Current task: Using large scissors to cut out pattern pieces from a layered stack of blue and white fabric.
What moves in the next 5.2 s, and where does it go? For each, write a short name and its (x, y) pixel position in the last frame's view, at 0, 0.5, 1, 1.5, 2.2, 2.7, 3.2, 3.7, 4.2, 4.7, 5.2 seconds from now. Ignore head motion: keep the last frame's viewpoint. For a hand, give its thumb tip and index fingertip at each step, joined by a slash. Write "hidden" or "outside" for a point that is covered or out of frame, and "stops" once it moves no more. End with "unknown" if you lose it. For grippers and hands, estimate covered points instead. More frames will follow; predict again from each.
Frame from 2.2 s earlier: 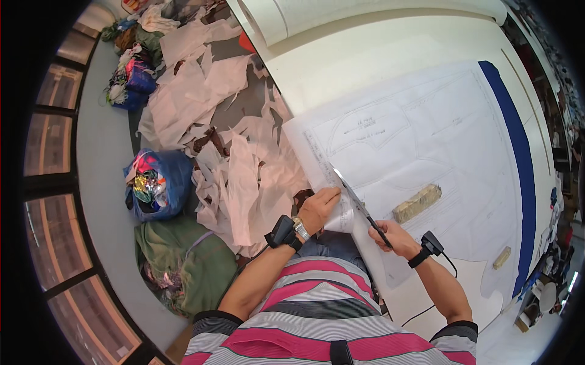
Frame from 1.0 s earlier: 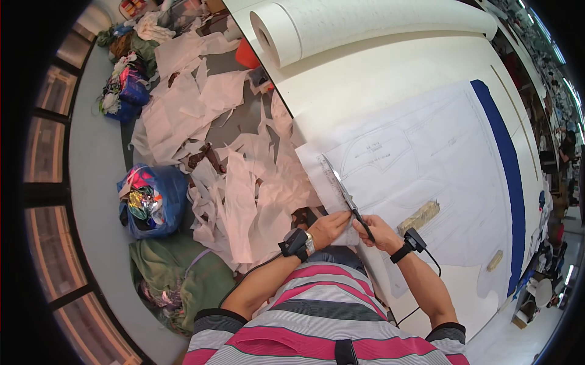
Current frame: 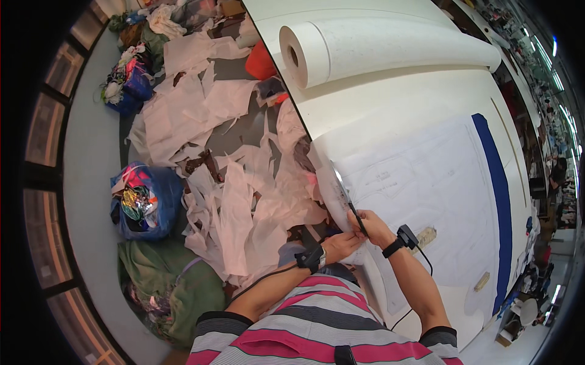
large black-handled scissors: (347, 200) (350, 199) (330, 190) (340, 287) (338, 302) (318, 278) (315, 261) (321, 252) (322, 252) (325, 251) (328, 249)
white paper offcut strip: (332, 195) (334, 195) (321, 198) (222, 224) hidden hidden hidden hidden hidden hidden hidden
left hand: (352, 247)/(362, 239) (351, 250)/(359, 244) (346, 248)/(351, 243) (181, 239)/(180, 234) (362, 243)/(377, 244) (360, 219)/(369, 229) (363, 214)/(373, 222) stops
right hand: (348, 212)/(355, 225) (349, 212)/(355, 226) (326, 210)/(338, 222) (328, 310)/(334, 312) (317, 319)/(316, 320) (295, 285)/(287, 285) (298, 277)/(281, 264) (303, 267)/(287, 257) (304, 255)/(291, 256) (304, 255)/(292, 257) (310, 251)/(298, 254)

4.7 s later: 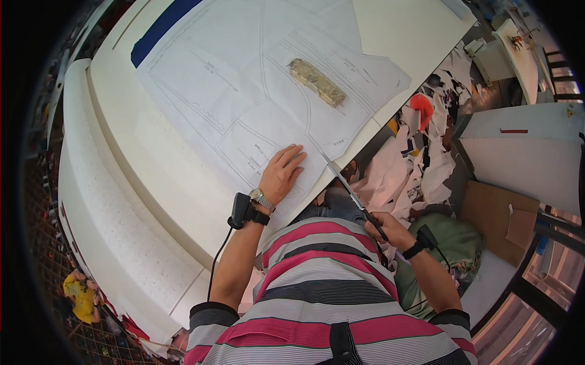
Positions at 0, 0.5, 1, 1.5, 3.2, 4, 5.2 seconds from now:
large black-handled scissors: (355, 197) (351, 193) (347, 189) (344, 185) (345, 183) (359, 158) (360, 147)
right hand: (365, 223)/(371, 229) (359, 217)/(366, 224) (354, 213)/(362, 222) (354, 207)/(361, 218) (354, 206)/(360, 215) (381, 165)/(390, 177) (382, 156)/(375, 164)

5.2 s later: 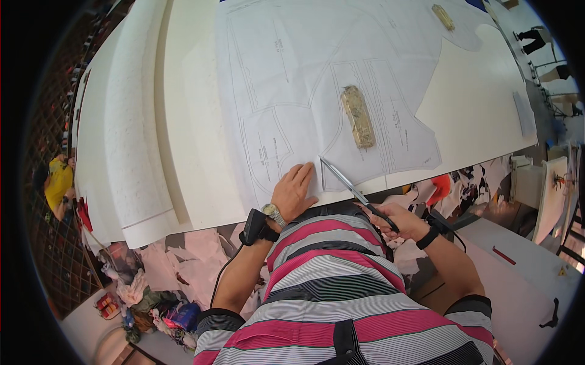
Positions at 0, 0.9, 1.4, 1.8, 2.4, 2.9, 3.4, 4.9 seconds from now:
large black-handled scissors: (359, 195) (351, 217) (319, 223) (294, 209) (288, 197) (288, 196) (287, 195) (303, 191)
left hand: (315, 199)/(312, 167) (299, 176)/(300, 168) (297, 162)/(296, 161) (298, 162)/(298, 162) (298, 163)/(299, 163) (299, 164)/(299, 164) (299, 164)/(299, 164) (304, 157)/(298, 167)
right hand: (371, 215)/(363, 216) (362, 239)/(368, 246) (314, 251)/(316, 262) (284, 230)/(277, 240) (271, 210)/(265, 219) (270, 206)/(263, 215) (268, 207)/(261, 215) (290, 202)/(281, 213)

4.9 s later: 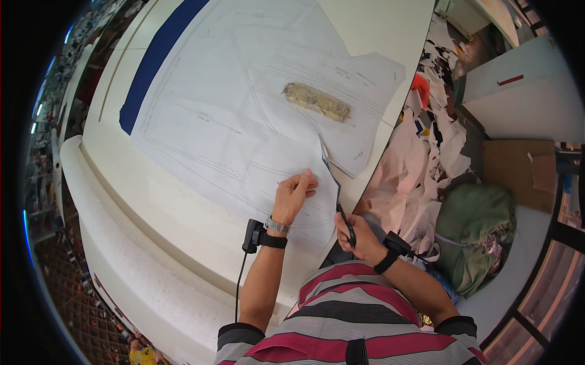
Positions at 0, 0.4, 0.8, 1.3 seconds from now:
large black-handled scissors: (337, 196) (337, 188) (339, 183) (340, 179)
left hand: (311, 172)/(314, 183) (312, 180)/(313, 183) (312, 180)/(311, 178) (298, 172)/(290, 142)
right hand: (337, 214)/(340, 229) (340, 208)/(343, 223) (343, 204)/(349, 219) (345, 201)/(352, 216)

